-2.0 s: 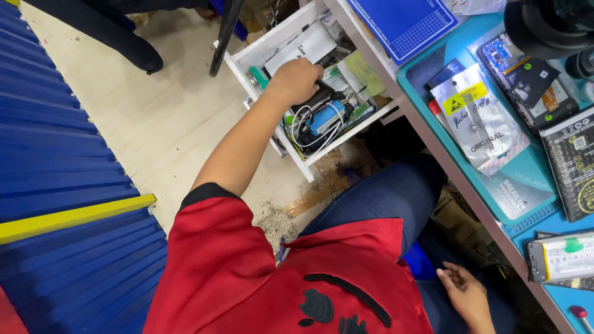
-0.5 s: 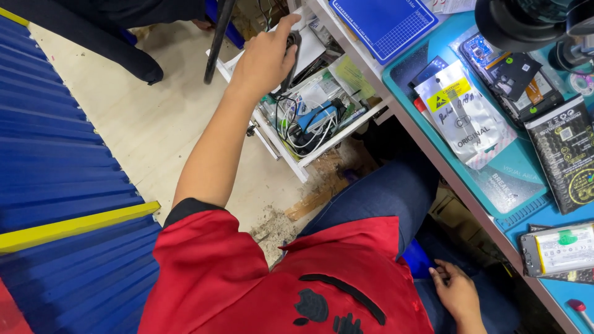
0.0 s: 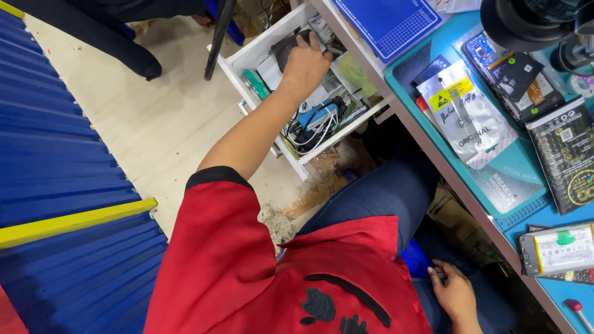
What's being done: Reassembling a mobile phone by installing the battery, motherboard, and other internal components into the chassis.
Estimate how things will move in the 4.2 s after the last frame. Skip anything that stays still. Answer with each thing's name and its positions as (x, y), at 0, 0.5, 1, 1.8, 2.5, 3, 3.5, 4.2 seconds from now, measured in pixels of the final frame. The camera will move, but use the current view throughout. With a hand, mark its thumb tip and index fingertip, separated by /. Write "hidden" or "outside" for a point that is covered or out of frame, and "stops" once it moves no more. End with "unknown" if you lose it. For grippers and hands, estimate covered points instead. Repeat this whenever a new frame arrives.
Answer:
small blue box device: (317, 114) (317, 114) (317, 117) (315, 83) (322, 118) (322, 118) (323, 109) (324, 108)
tangle of white and black cables: (308, 127) (308, 127) (308, 127) (306, 122) (307, 128) (309, 125) (309, 116) (314, 116)
left hand: (307, 64)/(325, 51) (331, 94)/(319, 100) (345, 93)/(324, 100) (315, 94)/(317, 66) (295, 82)/(304, 84) (285, 101)/(295, 102) (286, 82)/(299, 82) (289, 82)/(304, 74)

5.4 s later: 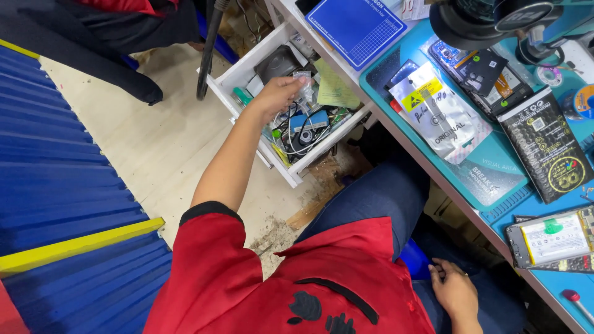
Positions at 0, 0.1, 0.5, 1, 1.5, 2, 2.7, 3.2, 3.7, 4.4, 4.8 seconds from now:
small clear zip bag: (303, 86) (305, 82) (501, 138) outside outside outside outside outside outside outside outside
left hand: (307, 78)/(312, 85) (309, 77)/(316, 81) (507, 139)/(511, 140) outside outside outside outside outside outside outside outside
right hand: (431, 267)/(433, 260) (432, 267)/(434, 260) (440, 288)/(443, 279) outside outside outside outside outside outside outside outside

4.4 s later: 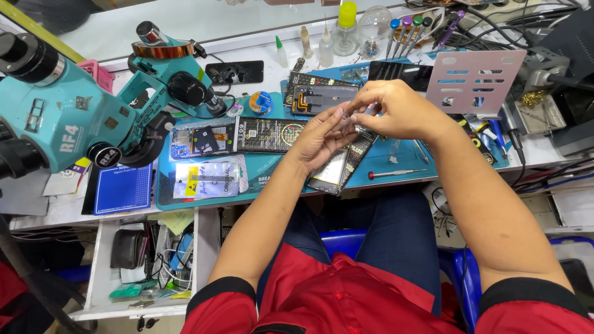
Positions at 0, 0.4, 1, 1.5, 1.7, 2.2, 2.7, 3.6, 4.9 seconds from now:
small clear zip bag: (346, 122) (344, 116) (295, 105) (303, 108) (309, 105) (312, 110) (336, 111) (346, 107) (353, 125)
left hand: (341, 110)/(351, 104) (335, 109)/(346, 101) (286, 100)/(292, 93) (296, 100)/(300, 95) (301, 100)/(304, 96) (306, 101)/(309, 100) (332, 99)/(337, 98) (334, 108)/(342, 100) (348, 116)/(348, 119)
right hand: (355, 116)/(350, 113) (353, 116)/(349, 106) (346, 104)/(345, 97) (340, 103)/(340, 98) (338, 103)/(340, 99) (343, 93)/(347, 89) (350, 100)/(358, 104) (356, 91)/(355, 94) (357, 118)/(357, 124)

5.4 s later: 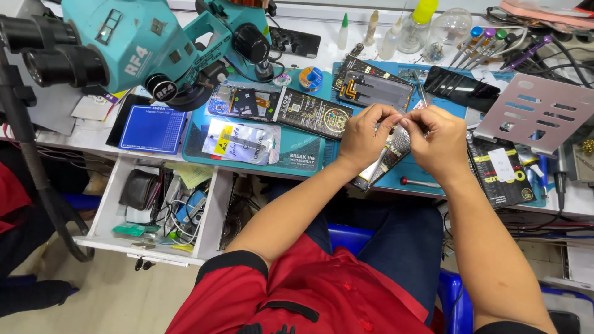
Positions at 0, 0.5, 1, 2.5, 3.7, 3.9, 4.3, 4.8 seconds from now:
small clear zip bag: (398, 129) (408, 112) (382, 75) (391, 86) (402, 95) (388, 105) (384, 86) (392, 86)
phone chassis with white battery: (372, 165) (372, 165) (372, 165) (374, 146) (360, 138) (353, 152) (345, 154) (379, 141)
dark phone back cover: (375, 91) (375, 91) (375, 91) (375, 91) (370, 89) (348, 117) (341, 121) (407, 115)
left hand: (397, 115)/(395, 119) (403, 119)/(395, 101) (310, 300)/(316, 265) (376, 166)/(363, 138) (369, 126)/(361, 110) (349, 125)/(350, 129) (345, 128)/(329, 148) (388, 130)/(384, 126)
right hand: (405, 118)/(404, 122) (417, 108)/(415, 108) (398, 75)/(395, 64) (402, 78)/(401, 78) (413, 90)/(414, 90) (399, 102)/(398, 99) (394, 89)/(405, 76) (425, 140)/(429, 136)

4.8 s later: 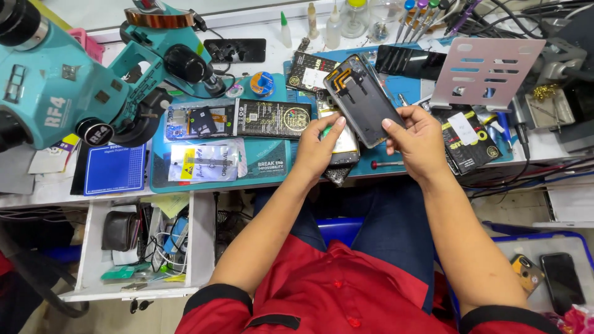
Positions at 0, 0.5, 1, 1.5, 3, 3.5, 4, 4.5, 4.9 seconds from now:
phone chassis with white battery: (338, 135) (341, 132) (338, 123) (348, 121) (350, 115) stops
dark phone back cover: (364, 101) (352, 116) (344, 119) (336, 124) (340, 147) (340, 148) (345, 152) (341, 148) (338, 140)
left hand: (346, 121)/(344, 116) (345, 113)/(350, 121) (338, 109)/(341, 124) (331, 96)/(349, 118) (335, 133)/(347, 136) (334, 133)/(346, 136) (339, 142)/(347, 142) (339, 137)/(348, 139) (329, 125)/(348, 128)
right hand: (385, 122)/(389, 117) (356, 145)/(356, 142) (364, 131)/(363, 124) (361, 128)/(362, 119) (368, 108)/(374, 101) (361, 113)/(366, 107) (364, 107)/(371, 103) (363, 108)/(372, 107) (349, 121)/(359, 104)

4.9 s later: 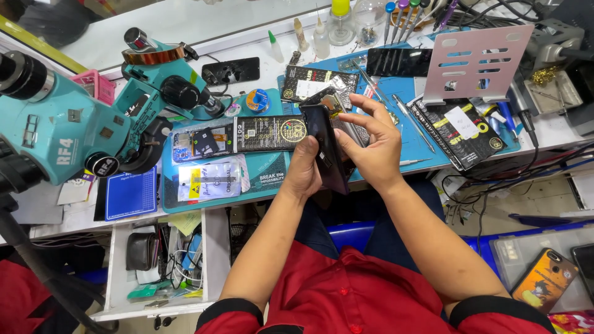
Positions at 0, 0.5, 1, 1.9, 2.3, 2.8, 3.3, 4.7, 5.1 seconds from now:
phone chassis with white battery: (338, 120) (338, 119) (341, 121) (340, 122) (345, 126) (325, 126) (327, 131) (326, 139) (324, 141)
dark phone back cover: (325, 148) (326, 148) (334, 155) (333, 155) (338, 156) (331, 122) (361, 114) (348, 132) (346, 135)
left hand: (315, 134)/(334, 135) (317, 132)/(337, 131) (326, 145)/(336, 143) (330, 148)/(335, 146) (336, 148)/(339, 148) (324, 115)/(327, 136) (332, 128)/(337, 118) (332, 143)/(328, 127) (328, 137)/(335, 139)
right hand: (336, 129)/(342, 112) (336, 125)/(342, 116) (345, 118)/(352, 113) (344, 114)/(357, 104) (344, 114)/(350, 106) (329, 152)/(340, 118) (377, 136)/(361, 112) (394, 124)/(393, 121) (358, 135)/(353, 132)

